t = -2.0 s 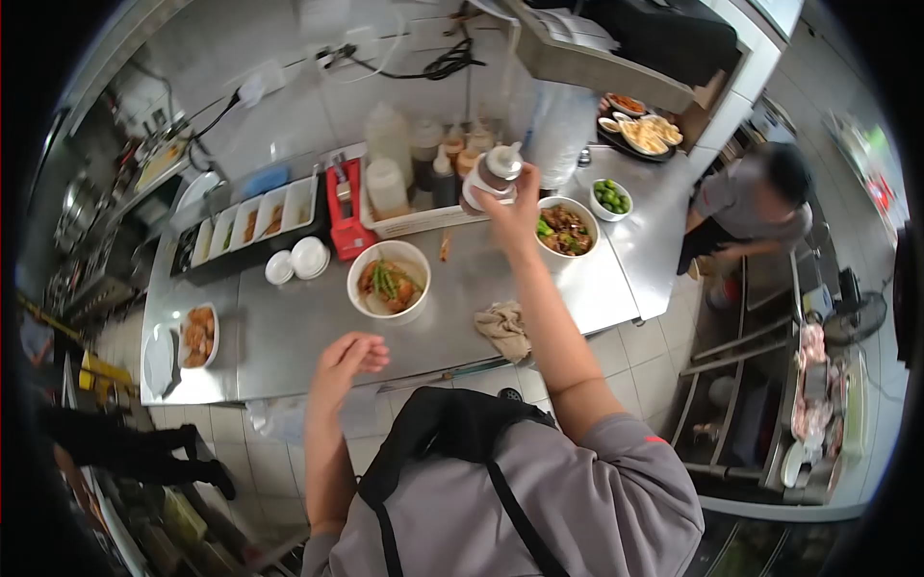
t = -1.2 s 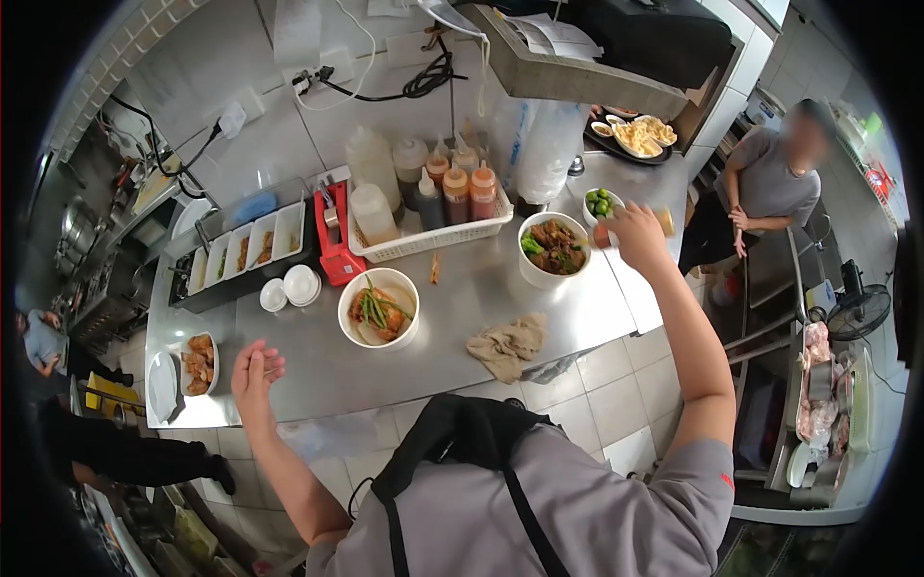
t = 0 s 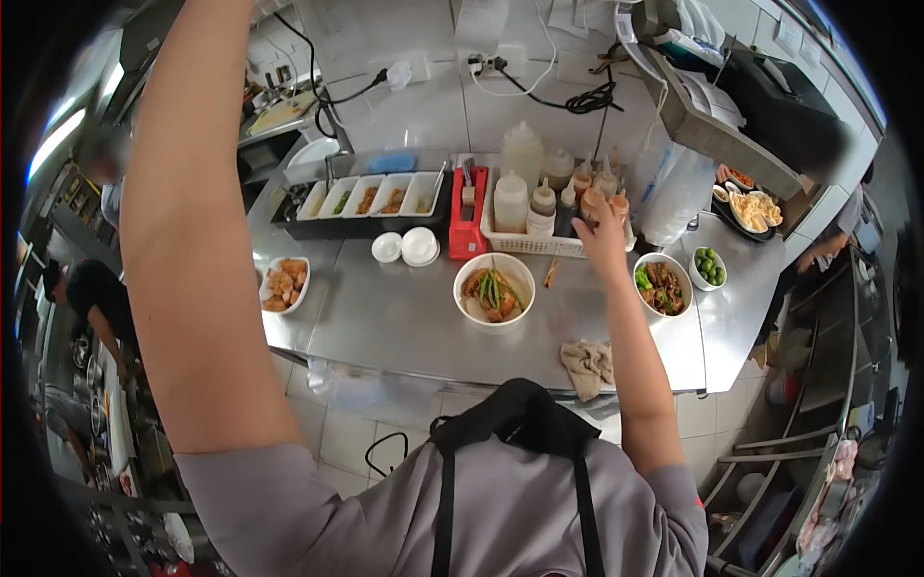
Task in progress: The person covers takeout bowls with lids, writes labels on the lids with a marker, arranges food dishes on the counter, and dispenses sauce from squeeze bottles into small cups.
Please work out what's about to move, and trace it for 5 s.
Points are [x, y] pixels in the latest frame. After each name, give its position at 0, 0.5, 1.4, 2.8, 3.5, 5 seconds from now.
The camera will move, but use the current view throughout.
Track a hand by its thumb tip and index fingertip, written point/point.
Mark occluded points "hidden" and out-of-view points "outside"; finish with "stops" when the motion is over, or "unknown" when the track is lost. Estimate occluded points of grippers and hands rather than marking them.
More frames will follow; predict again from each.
clear plastic lid: hidden hidden [497, 171] [494, 291] stops

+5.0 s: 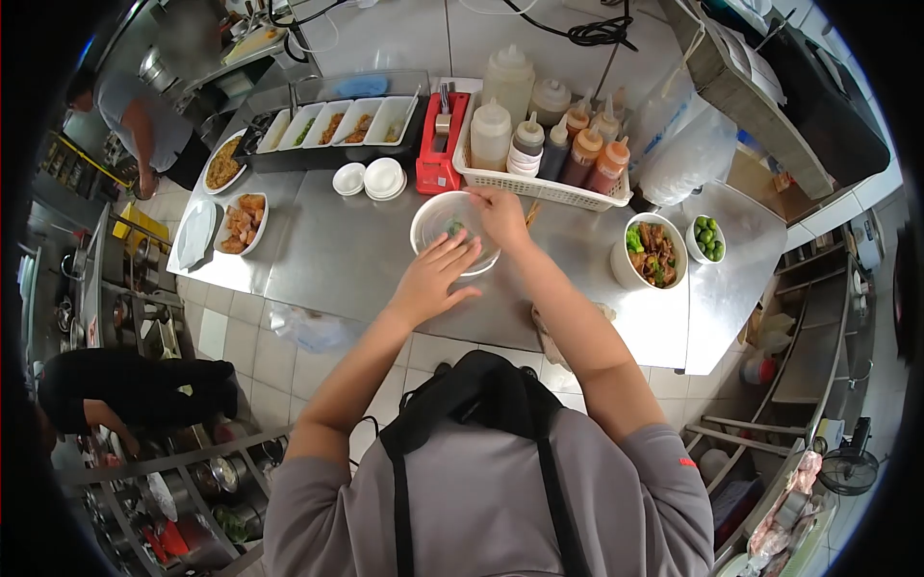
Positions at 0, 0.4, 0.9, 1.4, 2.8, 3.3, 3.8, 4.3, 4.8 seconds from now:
clear plastic lid: [455, 232] [459, 249] [477, 284] [550, 232] [475, 270] stops
white takeout bowl of food with green beans: [455, 238] [459, 252] [477, 286] [485, 274] [475, 272] stops
left hand: [476, 282]/[479, 255] [498, 289]/[492, 261] [480, 231]/[480, 226] [464, 233]/[465, 232] [464, 322]/[492, 284] [479, 320]/[500, 297] [472, 320]/[489, 296] [455, 315]/[456, 310] [459, 307]/[459, 304]
right hand: [470, 197]/[467, 191] [495, 214]/[513, 223] [500, 246]/[506, 243] [569, 193]/[565, 182] [499, 228]/[494, 226] [493, 225]/[487, 224] [497, 317]/[498, 253] [493, 315]/[496, 261] [490, 308]/[495, 259]

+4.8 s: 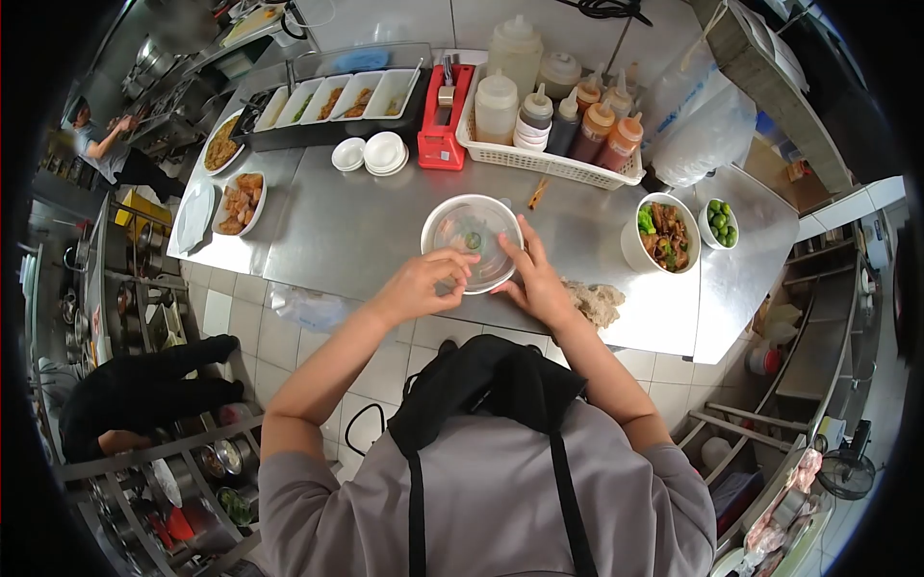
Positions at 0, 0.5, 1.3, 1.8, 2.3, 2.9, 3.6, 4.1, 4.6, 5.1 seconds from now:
clear plastic lid: [472, 244] [467, 239] [474, 243] [475, 239] [475, 238] [472, 239] [470, 237] [464, 230] [462, 223] [484, 191]
white takeout bowl of food with green beans: [472, 247] [468, 242] [474, 246] [475, 243] [474, 242] [472, 241] [471, 240] [465, 233] [464, 236] [476, 223]
left hand: [461, 288]/[461, 284] [455, 294]/[487, 274] [453, 214]/[439, 198] [445, 196]/[448, 199] [448, 192]/[448, 205] [455, 282]/[468, 238] [495, 286]/[504, 257] [498, 275]/[497, 238] [415, 197]/[429, 188] [431, 204]/[429, 185]
right hand: [494, 288]/[499, 237] [501, 260]/[498, 222] [483, 195]/[484, 194] [484, 191]/[485, 191] [488, 189]/[495, 187] [482, 191]/[488, 193] [480, 189]/[487, 193] [497, 207]/[505, 205] [481, 186]/[478, 174] [516, 159]/[517, 162]

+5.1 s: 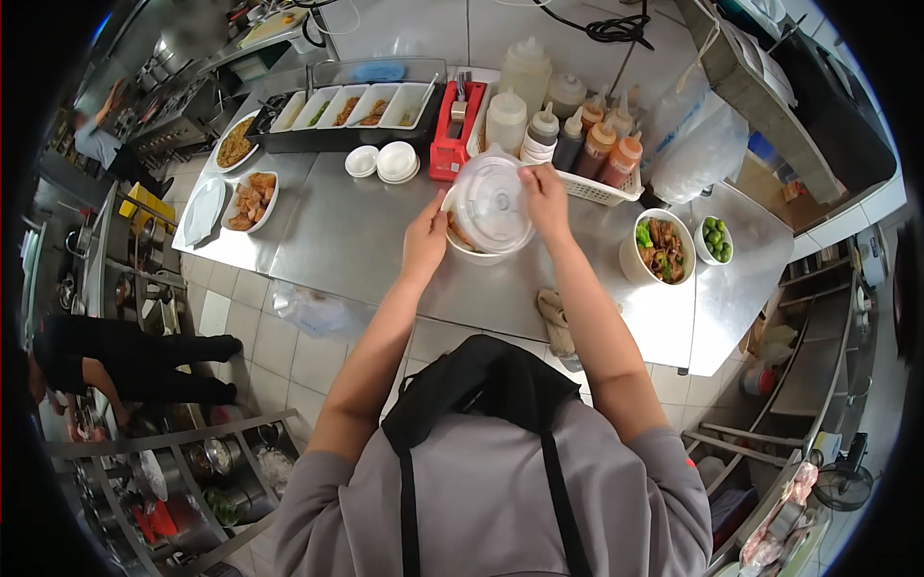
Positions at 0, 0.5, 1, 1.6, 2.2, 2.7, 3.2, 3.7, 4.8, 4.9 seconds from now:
clear plastic lid: [492, 201] [483, 213] [486, 212] [491, 233] [493, 236] [498, 239] [488, 232] [479, 238] [470, 251] [470, 251]
white takeout bowl of food with green beans: [484, 231] [483, 220] [486, 226] [491, 238] [493, 239] [498, 242] [487, 235] [479, 241] [470, 254] [470, 254]
left hand: [441, 210]/[440, 193] [447, 208]/[442, 192] [445, 192]/[446, 184] [467, 271]/[493, 231] [520, 283]/[536, 248] [508, 282]/[520, 255] [486, 273]/[490, 267] [498, 226]/[495, 212] [450, 306]/[484, 258] [443, 300]/[484, 260]
right hand: [523, 172]/[524, 175] [508, 178]/[509, 174] [505, 172]/[503, 171] [499, 193]/[493, 192] [498, 193]/[493, 194] [525, 208]/[518, 197] [505, 193]/[497, 183] [519, 212]/[519, 211] [494, 210]/[479, 202] [490, 209]/[475, 200]

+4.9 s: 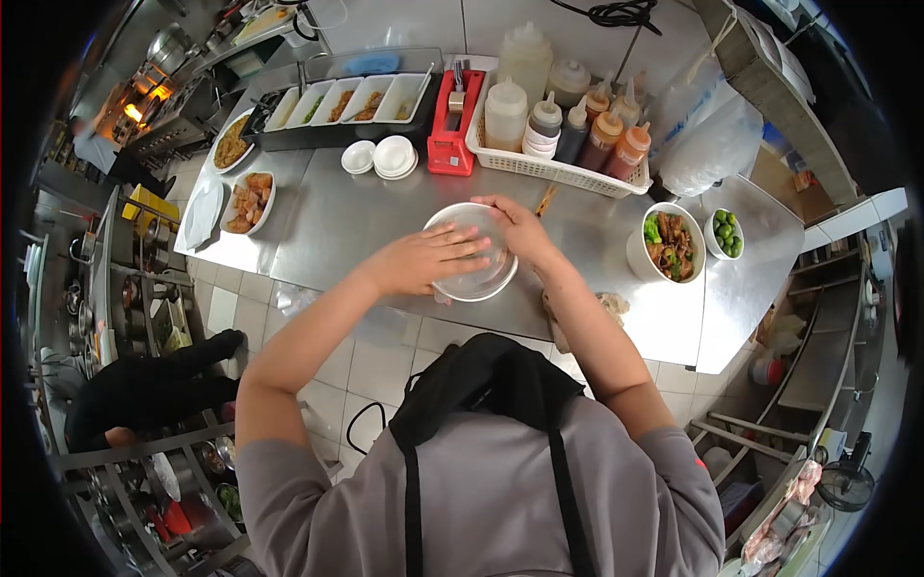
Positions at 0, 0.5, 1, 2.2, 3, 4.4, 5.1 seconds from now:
clear plastic lid: [471, 251] [468, 252] [467, 252] [461, 244] [456, 244] [451, 230] [451, 230]
white takeout bowl of food with green beans: [471, 254] [468, 255] [467, 255] [461, 247] [456, 247] [453, 236] [453, 236]
left hand: [444, 303]/[484, 261] [477, 307]/[500, 276] [476, 302]/[497, 275] [458, 297]/[463, 290] [468, 296]/[467, 285] [490, 270]/[493, 237] [467, 232]/[452, 195]
right hand: [491, 207]/[475, 197] [493, 208]/[477, 201] [492, 247]/[491, 217] [487, 289]/[489, 252] [491, 272]/[486, 230] [791, 264]/[793, 260] [768, 227]/[785, 233]

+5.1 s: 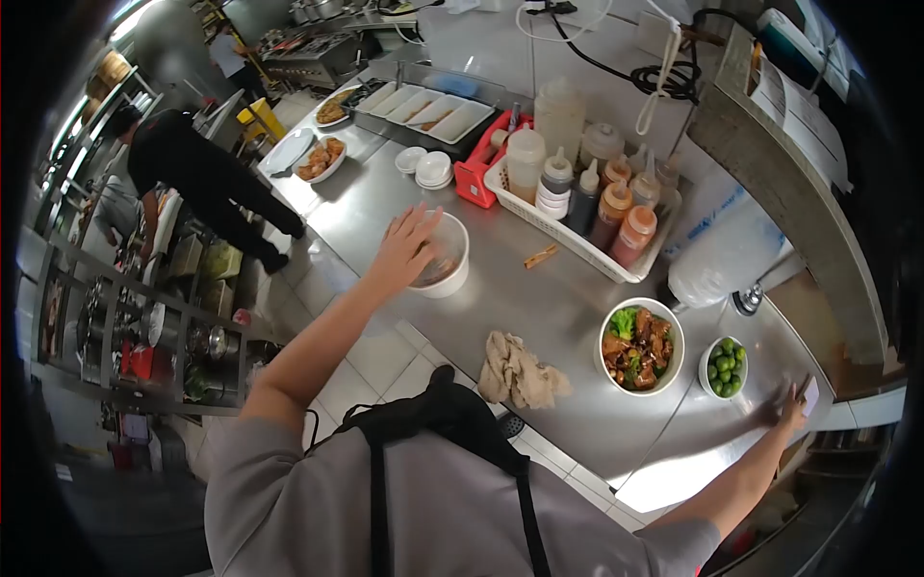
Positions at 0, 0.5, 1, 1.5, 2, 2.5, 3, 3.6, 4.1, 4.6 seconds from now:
lavender smartphone: [808, 395] [808, 391] [802, 400] [674, 539] [557, 508] [422, 444] [395, 304] hidden hidden hidden
metal drawer: hidden hidden hidden [359, 308] [425, 316] [429, 321] [401, 337] [408, 306] stops
bunch of clear plastic bags: [341, 277] [341, 277] [341, 277] [341, 277] [341, 277] [341, 277] [327, 280] [325, 264] [325, 264] [332, 273]
left hand: [435, 247]/[437, 212] [441, 243]/[440, 213] [444, 245]/[440, 211] [359, 282]/[365, 261] [445, 289]/[446, 288] [431, 309]/[435, 306] [398, 334]/[409, 340] [433, 282]/[445, 287] [392, 288]/[394, 284] [372, 289]/[373, 295]
right hand: [793, 385]/[808, 399] [793, 388]/[816, 401] [793, 394]/[801, 417] [670, 529]/[672, 530] [407, 516]/[412, 524] [408, 451]/[439, 456] [390, 316]/[417, 304] [408, 417]/[416, 412] [434, 381]/[443, 372] [452, 326]/[457, 313]

